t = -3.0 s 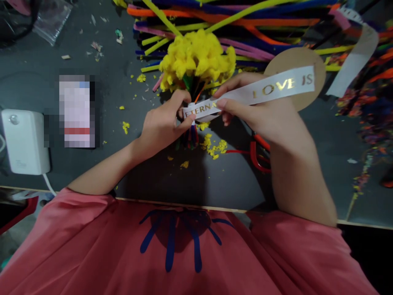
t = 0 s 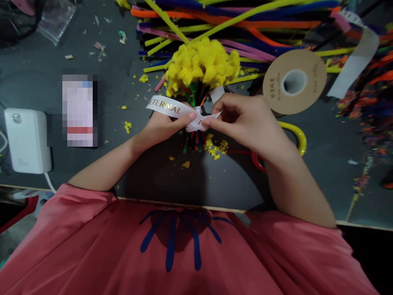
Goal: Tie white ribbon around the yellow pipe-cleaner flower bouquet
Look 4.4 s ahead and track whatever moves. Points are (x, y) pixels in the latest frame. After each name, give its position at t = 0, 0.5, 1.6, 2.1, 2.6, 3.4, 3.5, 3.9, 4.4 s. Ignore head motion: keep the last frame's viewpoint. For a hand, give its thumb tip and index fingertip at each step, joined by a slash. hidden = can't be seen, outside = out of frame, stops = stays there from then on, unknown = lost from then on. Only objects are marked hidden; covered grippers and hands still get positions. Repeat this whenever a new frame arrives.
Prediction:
left hand: (201, 115)/(194, 121) (201, 108)/(193, 115) (200, 125)/(196, 115) (202, 127)/(186, 124) (201, 124)/(186, 123) (199, 129)/(189, 127) (200, 130)/(189, 127) (201, 132)/(194, 124) (177, 116)/(172, 130)
right hand: (204, 121)/(213, 121) (209, 122)/(213, 126) (193, 128)/(209, 126) (195, 122)/(202, 132) (200, 116)/(197, 117) (213, 112)/(202, 112) (212, 114)/(205, 118) (205, 119)/(202, 120) (211, 112)/(214, 115)

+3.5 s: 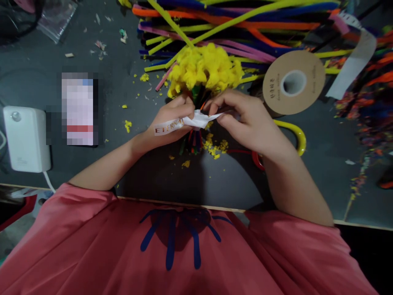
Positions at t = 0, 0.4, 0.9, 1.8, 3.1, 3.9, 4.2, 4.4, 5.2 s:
white ribbon with gold lettering: (196, 120) (197, 121) (197, 121) (202, 119) (196, 118) (195, 112) (194, 115) stops
left hand: (201, 129)/(189, 127) (202, 131)/(195, 124) (178, 115)/(172, 130) (155, 126)/(148, 134) (176, 118)/(171, 123) (186, 102)/(193, 106) (189, 106)/(186, 103) (191, 109)/(186, 105) (194, 112)/(189, 114)
right hand: (212, 114)/(206, 118) (206, 118)/(203, 119) (211, 112)/(215, 115) (238, 110)/(234, 112) (217, 130)/(215, 127) (204, 109)/(201, 110) (200, 114)/(202, 112) (201, 116)/(202, 115) (197, 121)/(202, 110)

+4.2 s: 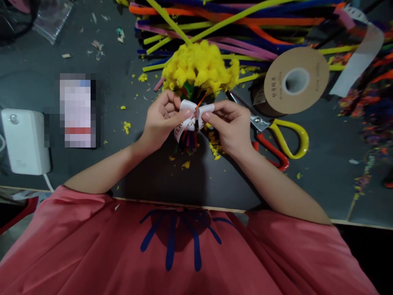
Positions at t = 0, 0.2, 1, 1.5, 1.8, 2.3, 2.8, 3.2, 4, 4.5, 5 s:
yellow pipe-cleaner flower bouquet: (198, 84) (199, 85) (199, 87) (199, 85) (196, 82) (198, 85) (200, 88) (207, 89) (207, 93) (204, 90) (202, 90)
left hand: (188, 106)/(185, 103) (191, 109)/(185, 105) (194, 113)/(189, 114) (190, 115)/(186, 116) (191, 114)/(187, 116) (193, 112)/(186, 116) (199, 116)/(190, 116) (200, 123)/(201, 119) (203, 123)/(194, 124) (196, 112)/(190, 123) (201, 122)/(190, 129)
right hand: (200, 114)/(201, 113) (200, 117)/(202, 116) (197, 122)/(202, 110) (194, 124)/(200, 116) (205, 111)/(213, 113) (206, 110)/(215, 113) (194, 127)/(198, 124) (194, 122)/(208, 121) (195, 121)/(205, 119) (206, 109)/(210, 115) (207, 117)/(208, 120)

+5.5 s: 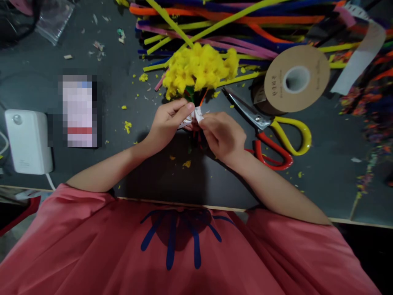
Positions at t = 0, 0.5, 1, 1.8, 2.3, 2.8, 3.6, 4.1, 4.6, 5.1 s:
yellow pipe-cleaner flower bouquet: (199, 84) (198, 81) (199, 82) (203, 82) (205, 83) (206, 83) (201, 91) (206, 87) (214, 82) (212, 84)
white ribbon with gold lettering: (195, 116) (194, 114) (195, 119) (196, 119) (197, 118) (194, 119) (192, 123) (194, 118) (200, 113) (196, 118)
left hand: (201, 103)/(191, 120) (203, 119)/(195, 115) (201, 121)/(199, 118) (205, 128)/(199, 119) (201, 123)/(201, 113) (193, 119)/(191, 119) (200, 127)/(186, 123) (192, 123)/(187, 118) (189, 127)/(194, 126) (191, 116)/(195, 114)
right hand: (203, 128)/(192, 127) (202, 127)/(194, 121) (201, 118)/(193, 115) (203, 113)/(196, 116) (204, 113)/(199, 117) (200, 118)/(196, 121) (190, 124)/(193, 122) (198, 117)/(202, 119) (208, 110)/(210, 112) (202, 114)/(198, 114)

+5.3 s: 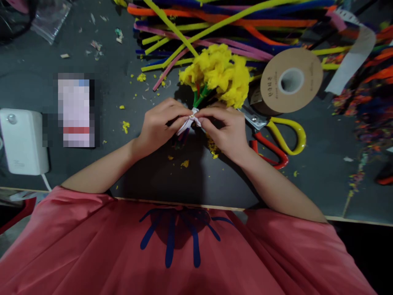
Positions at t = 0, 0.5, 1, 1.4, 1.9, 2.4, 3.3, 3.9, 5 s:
yellow pipe-cleaner flower bouquet: (210, 88) (210, 87) (214, 83) (212, 85) (209, 87) (211, 84) (208, 81) (209, 82) (204, 80)
left hand: (189, 116)/(193, 116) (188, 117)/(187, 122) (190, 114)/(189, 117) (193, 118)/(189, 120) (189, 118)/(190, 122) (189, 118)/(192, 118) (188, 122)/(185, 124) (193, 131)/(185, 133) (195, 121)/(189, 120)
right hand: (198, 117)/(191, 119) (201, 118)/(190, 120) (200, 118)/(190, 119) (195, 119)/(194, 118) (195, 120)/(193, 121) (195, 122)/(188, 121) (210, 105)/(208, 105) (216, 100)/(212, 102) (198, 126)/(200, 129)

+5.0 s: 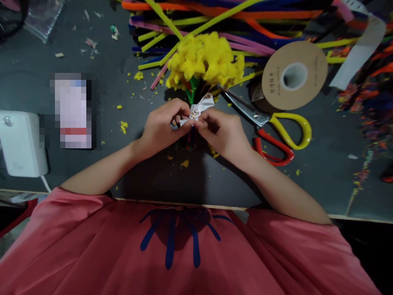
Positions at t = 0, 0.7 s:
right hand: (197, 126)/(199, 129) (196, 122)/(196, 121)

